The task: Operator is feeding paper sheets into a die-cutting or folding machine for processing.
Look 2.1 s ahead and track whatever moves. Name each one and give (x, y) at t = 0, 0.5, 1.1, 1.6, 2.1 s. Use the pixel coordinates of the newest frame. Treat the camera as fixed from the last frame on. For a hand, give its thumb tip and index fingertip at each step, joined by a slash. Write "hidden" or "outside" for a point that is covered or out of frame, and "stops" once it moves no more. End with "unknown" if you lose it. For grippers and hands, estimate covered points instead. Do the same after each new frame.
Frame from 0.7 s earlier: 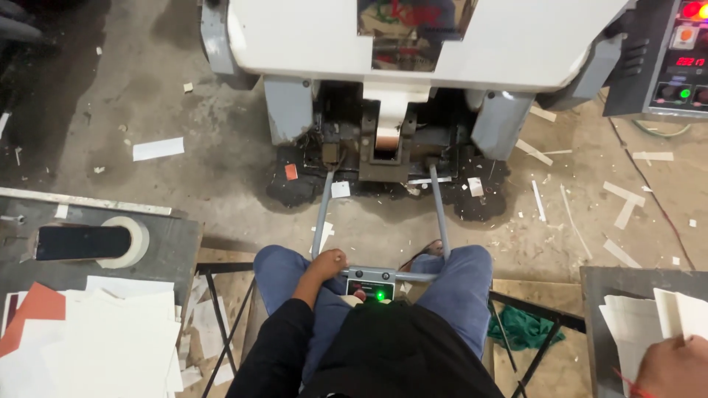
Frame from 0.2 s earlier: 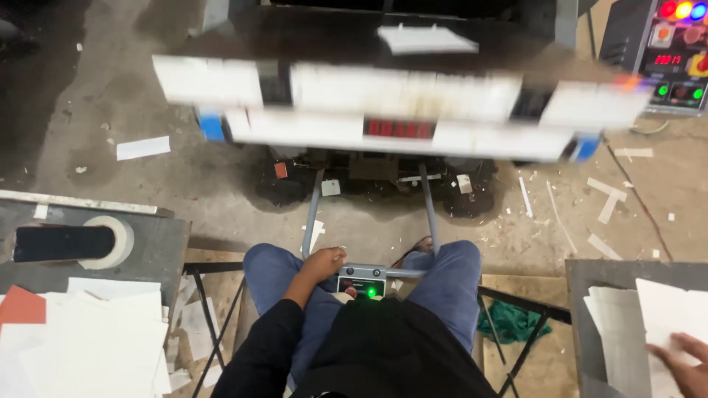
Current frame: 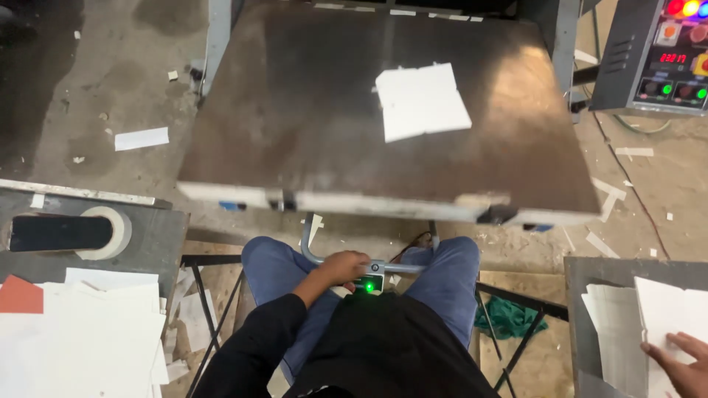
white die-cut paper sheet: (423, 102) (412, 142) (192, 255) (100, 343) hidden
white paper sheet: (675, 324) (566, 191) (406, 135) (408, 107) hidden
left hand: (366, 273)/(367, 267) (418, 194)/(413, 167) (191, 307)/(181, 284) (174, 324)/(160, 316) (335, 256)/(335, 249)
right hand: (649, 350)/(671, 340) (559, 242)/(559, 221) (430, 165)/(408, 151) (402, 134)/(403, 109) (511, 190)/(498, 169)

